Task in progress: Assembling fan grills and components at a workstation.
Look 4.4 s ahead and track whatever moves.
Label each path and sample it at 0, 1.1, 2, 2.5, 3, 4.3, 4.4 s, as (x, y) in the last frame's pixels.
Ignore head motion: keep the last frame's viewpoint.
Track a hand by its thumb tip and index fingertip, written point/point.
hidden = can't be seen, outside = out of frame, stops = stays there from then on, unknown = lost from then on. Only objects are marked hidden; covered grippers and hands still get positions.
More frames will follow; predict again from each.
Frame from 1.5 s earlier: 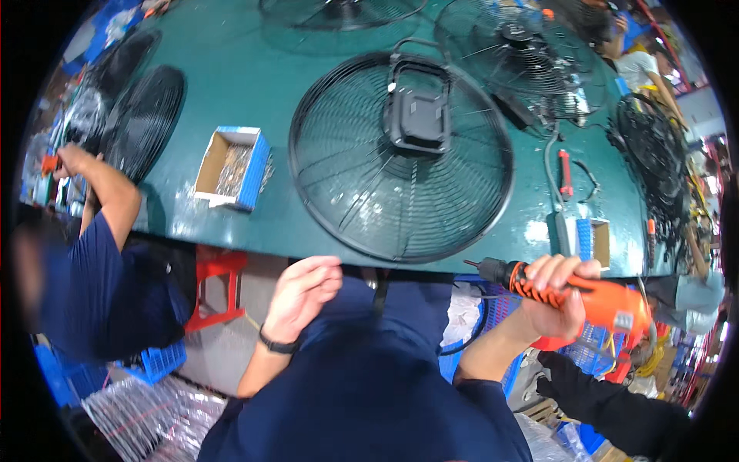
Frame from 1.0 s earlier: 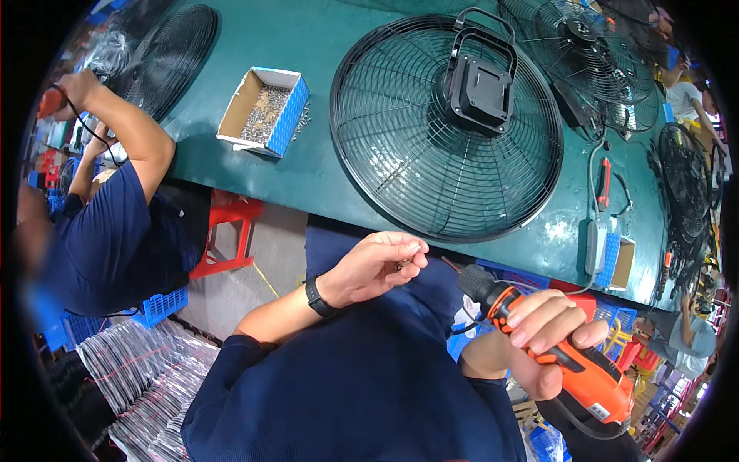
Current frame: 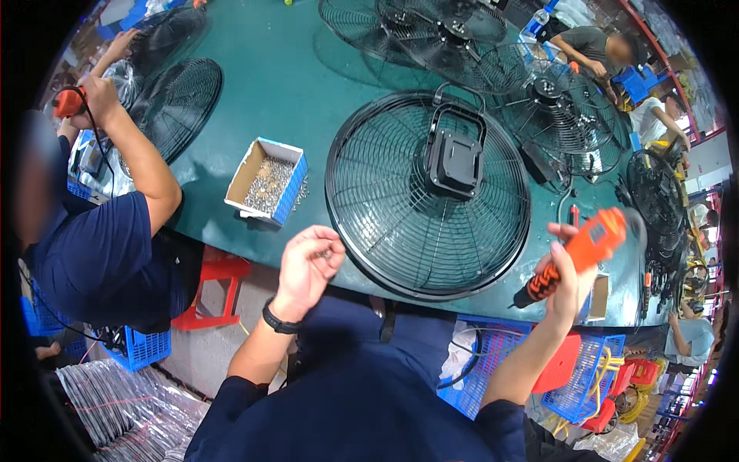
orange electric screwdriver: (574, 258) (489, 174) (530, 198) stops
left hand: (326, 241)/(335, 238) (338, 220)/(324, 194) (335, 224)/(323, 195) (337, 227)/(325, 198) (338, 228)/(324, 196) stops
right hand: (558, 246)/(569, 227) (477, 173)/(479, 158) (504, 204)/(518, 160) (460, 209)/(454, 144) (506, 166)/(525, 136) (460, 214)/(461, 150) (460, 214)/(461, 150)

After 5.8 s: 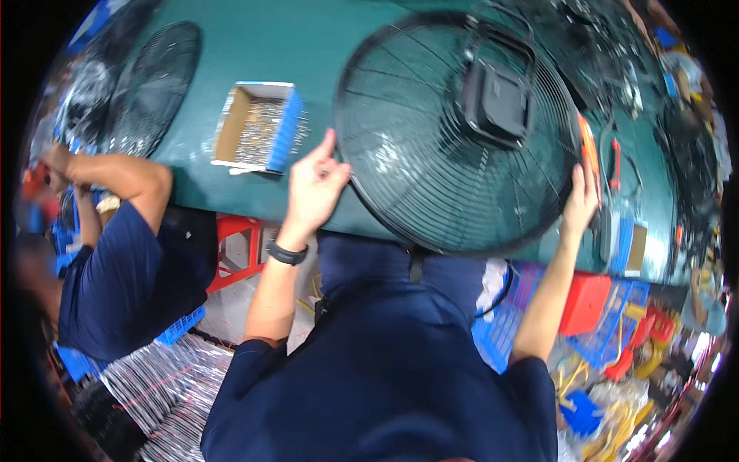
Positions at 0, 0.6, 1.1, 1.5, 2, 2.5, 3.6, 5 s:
orange electric screwdriver: (590, 156) (590, 156) (590, 156) (590, 156) (590, 156) (615, 180) (683, 274) (619, 208)
left hand: (346, 168)/(329, 131) (340, 164)/(324, 133) (337, 164)/(322, 131) (317, 156)/(305, 126) (318, 154)/(307, 124) (319, 213)/(329, 194) (327, 139)/(335, 113) (359, 47)/(322, 77)
right hand: (577, 169)/(586, 156) (572, 189)/(578, 176) (569, 187)/(577, 176) (554, 183)/(564, 174) (556, 182)/(565, 174) (580, 175)/(595, 163) (633, 233)/(637, 228) (563, 184)/(567, 181)

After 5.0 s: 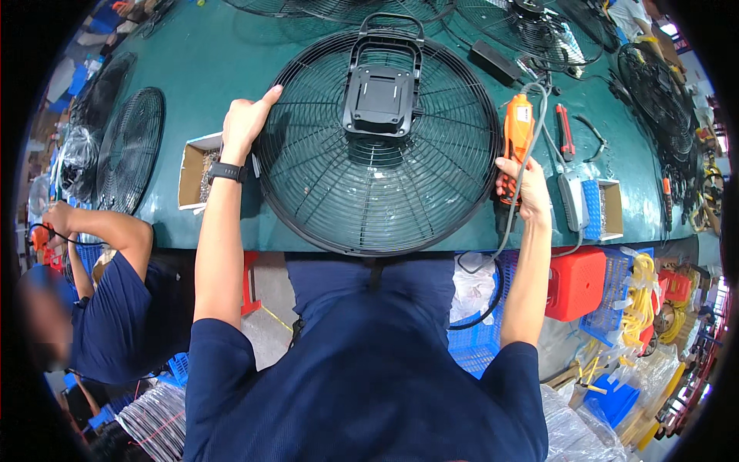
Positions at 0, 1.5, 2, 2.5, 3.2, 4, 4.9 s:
orange electric screwdriver: (515, 152) (513, 150) (512, 152) (574, 192) (481, 208) (545, 349) (396, 345)
left hand: (278, 90)/(257, 122) (315, 244)/(283, 202) (315, 246)/(284, 204) (283, 254)/(277, 218) (437, 274)/(401, 256) (346, 261)/(358, 258) (346, 264)/(353, 278)
right hand: (498, 162)/(505, 158) (497, 155)/(508, 150) (497, 157)/(507, 152) (548, 201)/(561, 169) (644, 329)/(663, 306) (544, 368)/(641, 282) (423, 343)/(474, 283)

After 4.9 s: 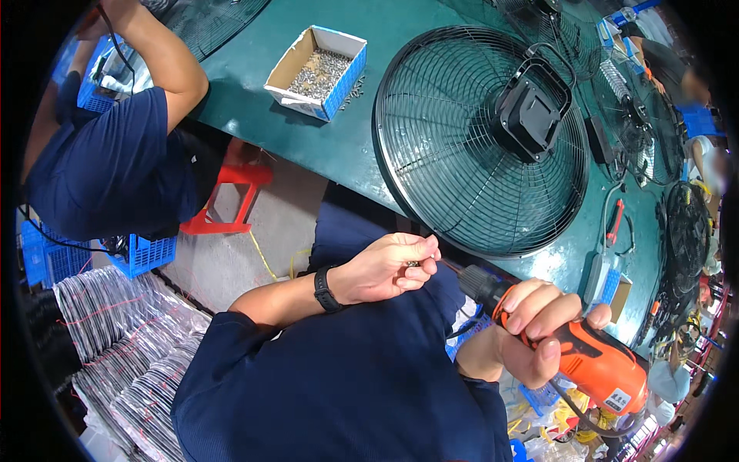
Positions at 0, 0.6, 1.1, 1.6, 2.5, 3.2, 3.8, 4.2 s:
orange electric screwdriver: (557, 341) (541, 332) (537, 325) (531, 301) (506, 254) (587, 275) (576, 231) (553, 268)
left hand: (430, 240)/(435, 257) (432, 235)/(428, 262) (431, 236)/(433, 261) (434, 233)/(440, 253) (429, 228)/(437, 249) (369, 196)/(376, 177) (378, 146)/(383, 137) (375, 103)/(373, 85)
right hand: (554, 345)/(603, 309) (529, 333)/(580, 306) (512, 327)/(564, 298) (504, 287)/(553, 261) (458, 242)/(506, 225) (585, 263)/(595, 251) (570, 222)/(573, 208) (540, 262)/(552, 255)

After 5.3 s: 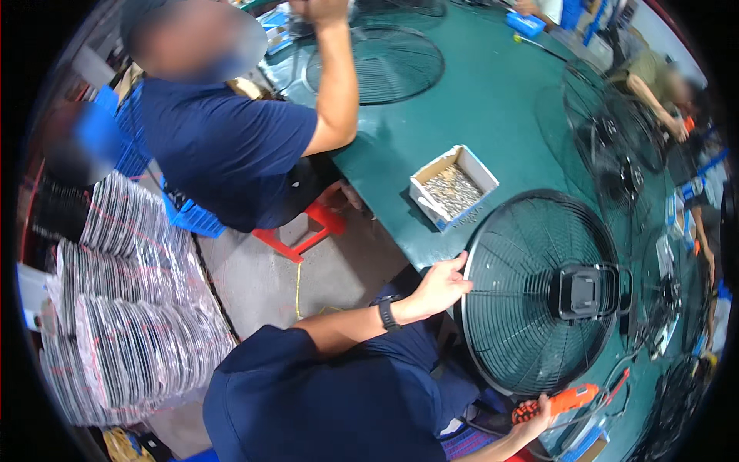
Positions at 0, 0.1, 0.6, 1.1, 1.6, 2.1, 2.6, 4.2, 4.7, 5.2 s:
orange electric screwdriver: (548, 407) (549, 403) (544, 403) (541, 405) (540, 408) (541, 407) (536, 421) (526, 444) (526, 439) (532, 422)
left hand: (471, 286)/(468, 250) (473, 275)/(470, 242) (476, 268)/(471, 237) (465, 261)/(464, 232) (460, 262)/(458, 234) (448, 267)/(455, 249) (450, 306)/(452, 313) (475, 368)/(475, 378) (474, 365)/(477, 375) (477, 361)/(476, 373)
right hand: (547, 396)/(548, 399) (545, 394)/(553, 391) (543, 395)/(543, 399) (537, 396)/(545, 394) (534, 398)/(550, 391) (534, 400)/(553, 389) (532, 412)/(554, 405) (511, 450)/(549, 439) (509, 441)/(549, 432) (513, 418)/(555, 405)

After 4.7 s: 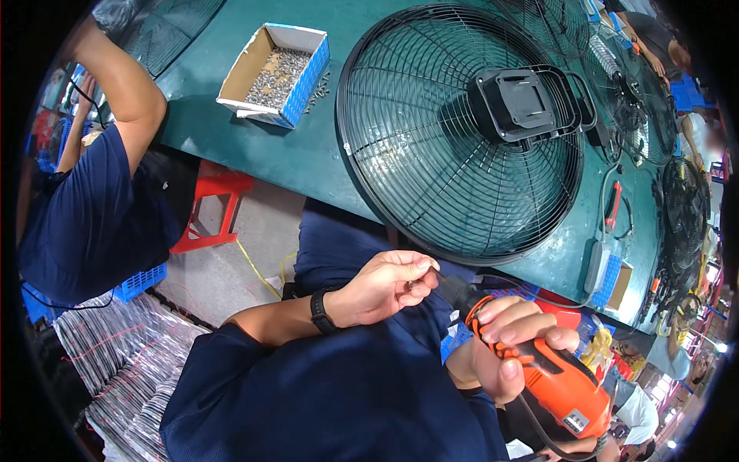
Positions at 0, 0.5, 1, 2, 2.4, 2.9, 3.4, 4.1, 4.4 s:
orange electric screwdriver: (533, 356) (531, 336) (526, 309) (565, 363) (576, 312) (595, 270) hidden (569, 263) (540, 276)
left hand: (427, 260)/(437, 270) (428, 252)/(436, 267) (419, 254)/(432, 263) (363, 231)/(383, 232) (349, 227)/(368, 212) (331, 191)/(342, 172) (380, 242)/(396, 246) (341, 200)/(350, 173) (335, 152)/(339, 157)
right hand: (510, 366)/(563, 335) (501, 338)/(557, 301) (476, 305)/(526, 270) (567, 368)/(594, 346) (567, 307)/(580, 288) (591, 264)/(597, 244) unknown

